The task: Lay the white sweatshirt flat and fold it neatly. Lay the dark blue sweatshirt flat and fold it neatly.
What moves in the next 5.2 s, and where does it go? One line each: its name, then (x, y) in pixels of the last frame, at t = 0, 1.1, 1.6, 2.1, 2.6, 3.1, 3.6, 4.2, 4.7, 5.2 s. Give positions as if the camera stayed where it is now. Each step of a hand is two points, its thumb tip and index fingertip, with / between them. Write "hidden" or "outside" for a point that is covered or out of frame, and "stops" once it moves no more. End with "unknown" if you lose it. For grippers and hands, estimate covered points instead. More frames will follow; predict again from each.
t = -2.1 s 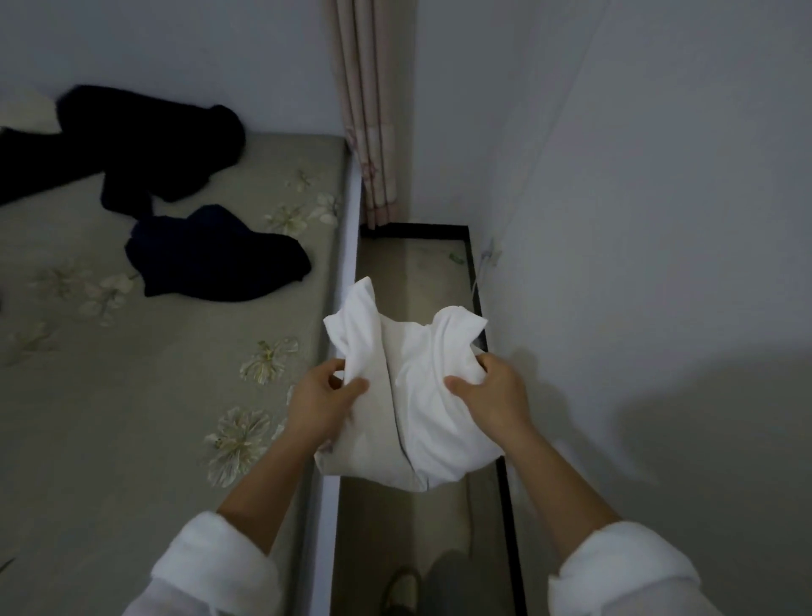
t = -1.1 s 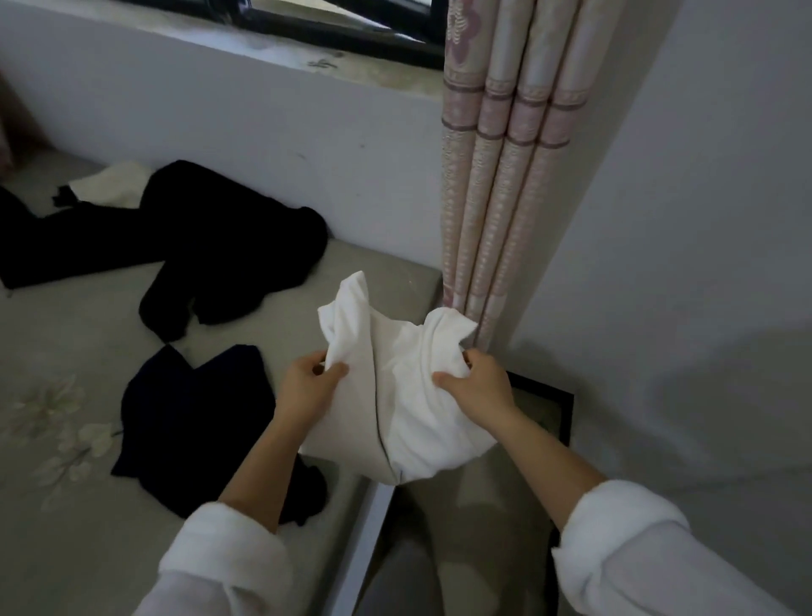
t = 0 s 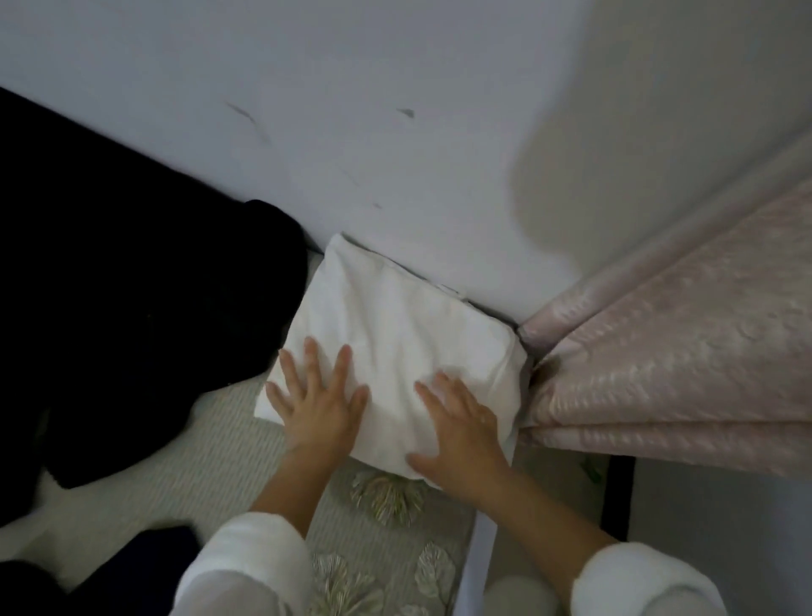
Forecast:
white sweatshirt: (396, 356) (381, 376) stops
left hand: (364, 383)/(342, 344) (313, 579)/(258, 530) outside outside outside outside unknown
right hand: (403, 451)/(416, 377) (405, 531)/(395, 481) outside outside outside outside unknown

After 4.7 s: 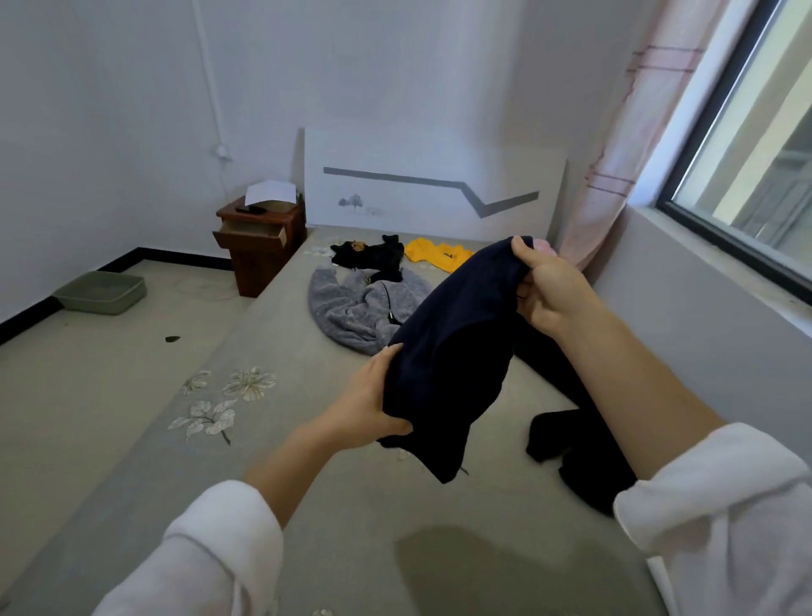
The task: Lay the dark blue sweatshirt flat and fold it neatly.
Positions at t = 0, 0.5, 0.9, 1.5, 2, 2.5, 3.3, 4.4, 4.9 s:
dark blue sweatshirt: (454, 349) (455, 392) (430, 429) (463, 363) (489, 375) (485, 401) (433, 393) (414, 414) (424, 328)
left hand: (412, 420)/(404, 348) (400, 283)/(413, 301) (423, 266)/(427, 280) (363, 293)/(379, 306) (451, 352)/(460, 339) (472, 299)/(484, 292) (471, 230)/(474, 240) (312, 298)/(305, 304) (329, 236)/(336, 217)
right hand: (509, 242)/(499, 247) (550, 288)/(554, 290) (472, 332)/(461, 339) (476, 248)/(461, 234) (541, 232)/(521, 222) (512, 280)/(501, 268) (414, 354)/(446, 347) (580, 324)/(580, 317) (566, 269)/(548, 270)

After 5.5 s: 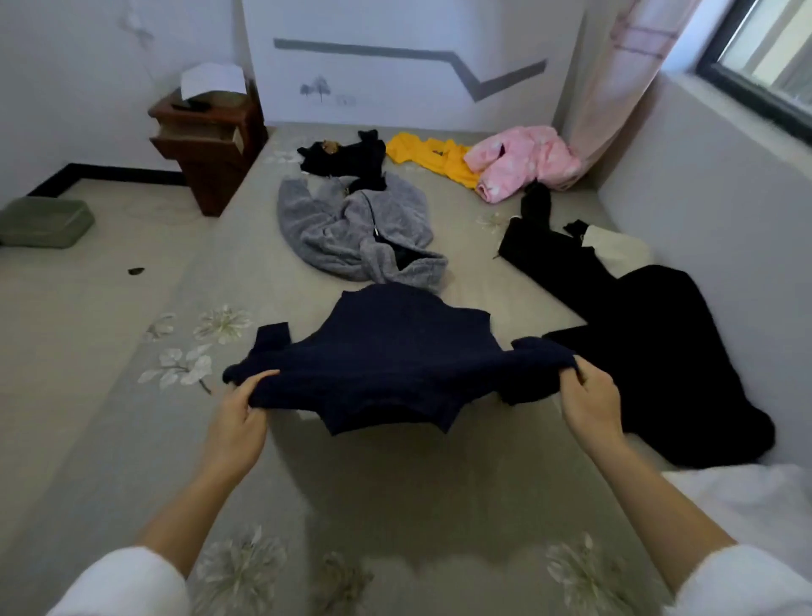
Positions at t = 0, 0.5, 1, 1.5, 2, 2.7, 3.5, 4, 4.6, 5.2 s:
dark blue sweatshirt: (400, 358) (395, 442) (394, 449) (395, 458) (392, 447) (424, 436) (436, 433) (439, 440) (397, 457) (402, 442)
left hand: (258, 395)/(276, 365) (283, 563)/(287, 524) (317, 578)/(289, 565) (326, 615)/(286, 582) (419, 483)/(413, 440) (488, 500)/(469, 464) (494, 500)/(472, 465) (488, 485)/(472, 466) (405, 421)/(402, 425) (412, 378)/(415, 374)
right hand: (565, 362)/(547, 362) (525, 555)/(510, 536) (429, 606)/outside outside (563, 541)/(563, 544) (627, 466)/(630, 479) (639, 488)/(647, 492) (609, 439)/(608, 447) (448, 499)/(463, 474) (448, 512)/(452, 515)

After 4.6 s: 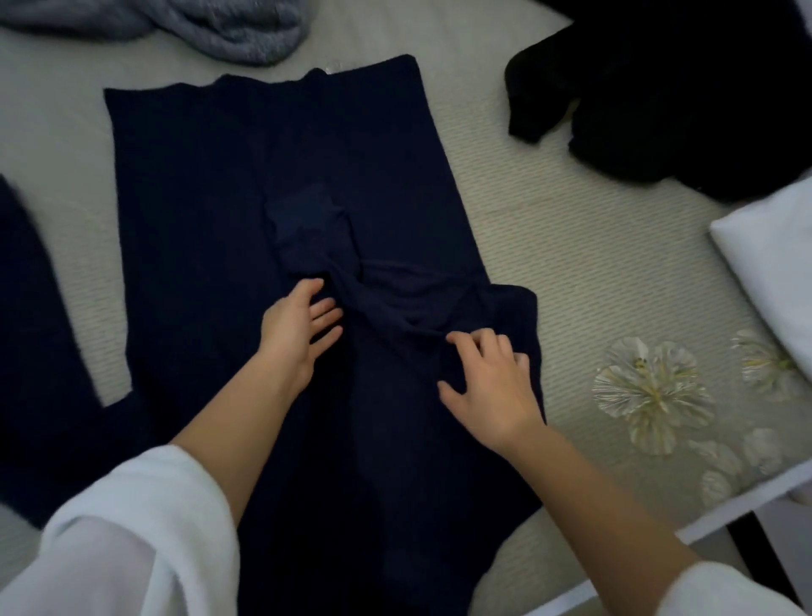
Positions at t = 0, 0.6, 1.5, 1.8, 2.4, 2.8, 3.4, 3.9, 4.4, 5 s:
dark blue sweatshirt: (330, 343) (328, 318) (319, 312) (314, 320) (297, 327) (261, 338) (293, 336) (274, 354) (286, 344) (309, 327)
left hand: (321, 279)/(321, 287) (300, 190)/(305, 179) (203, 228)/(143, 194) (264, 281)/(250, 240) outside outside (244, 470)/(241, 408) (173, 520)/(161, 442) (188, 536)/(170, 462) (237, 519)/(226, 471)
right hand: (437, 375)/(449, 327) (442, 394)/(450, 395) (375, 358)/(374, 327) (347, 360)/(350, 304) (224, 464)/(207, 388) (218, 469)/(206, 388) (284, 332)/(279, 329) (151, 327)/(196, 296) (315, 273)/(328, 265) (366, 238)/(385, 238)

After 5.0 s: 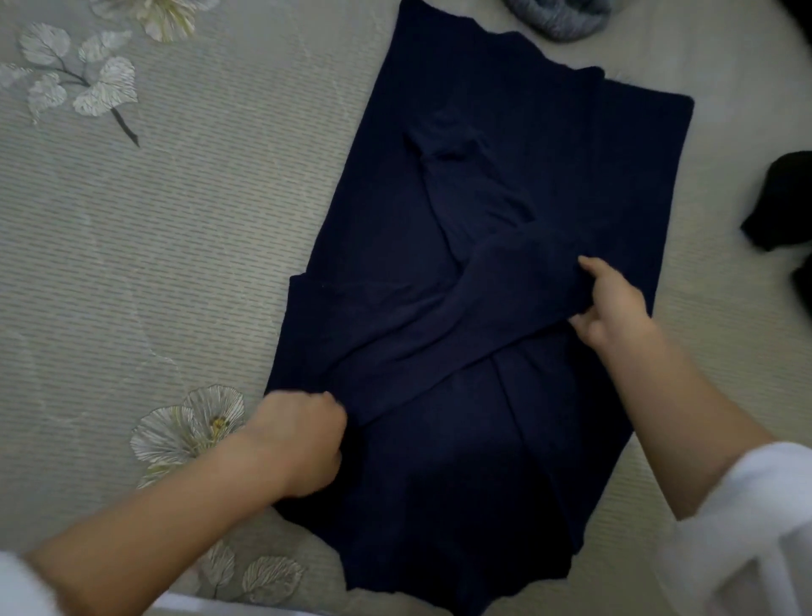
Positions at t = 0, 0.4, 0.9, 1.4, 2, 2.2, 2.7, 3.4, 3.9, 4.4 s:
dark blue sweatshirt: (476, 305) (493, 296) (487, 297) (478, 313) (470, 325) (475, 326) (478, 325) (481, 378) (509, 310) (499, 278)
left hand: (342, 428)/(343, 381) (330, 274)/(335, 260) (400, 369)/(395, 317) (365, 440)/(390, 392) (310, 454)/(311, 428) (312, 546)/(345, 477) (339, 506)/(383, 481) (370, 475)/(391, 485) (462, 176)/(450, 182) (476, 243)/(482, 201)
right hand: (570, 256)/(575, 263) (659, 199)/(671, 183) (649, 226)/(655, 224) (539, 276)/(571, 280) (476, 395)/(491, 383) (515, 516)/(522, 473) (546, 543)/(534, 495) (612, 519)/(587, 512) (676, 288)/(650, 269) (560, 289)/(576, 249)

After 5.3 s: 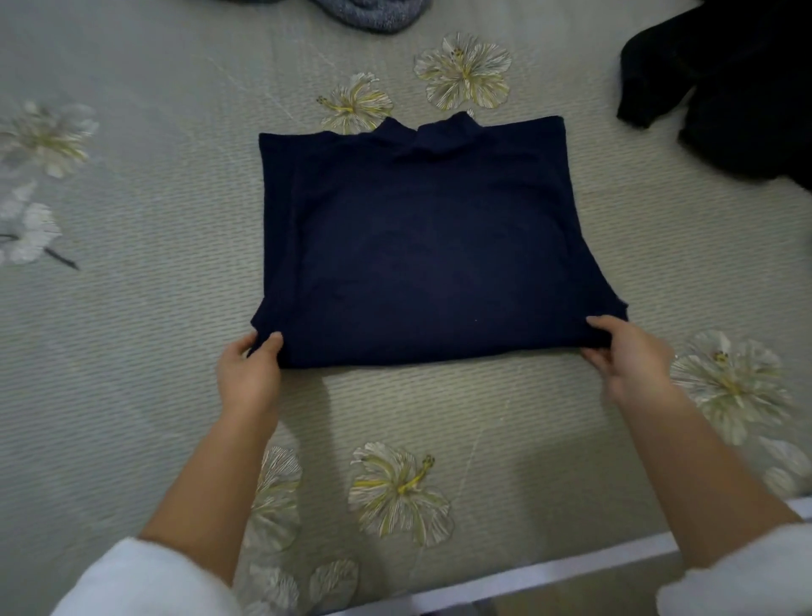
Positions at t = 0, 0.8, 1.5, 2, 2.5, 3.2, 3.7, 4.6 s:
dark blue sweatshirt: (429, 248) (436, 337) (362, 337) (352, 344) (339, 343) (347, 346) (415, 385) (420, 391)
left hand: (280, 334)/(261, 330) (453, 415)/(447, 360) (285, 360)/(320, 356) (313, 358)/(317, 351) (279, 319)/(279, 287) (290, 323)/(279, 313) (294, 411)/(296, 413) (333, 338)/(321, 324)
right hand: (583, 319)/(596, 318) (613, 399)/(620, 393) (339, 412)/(317, 373) (315, 491)/(291, 437) (306, 496)/(287, 476) (387, 465)/(397, 457) (539, 365)/(538, 365) (529, 415)/(529, 407)

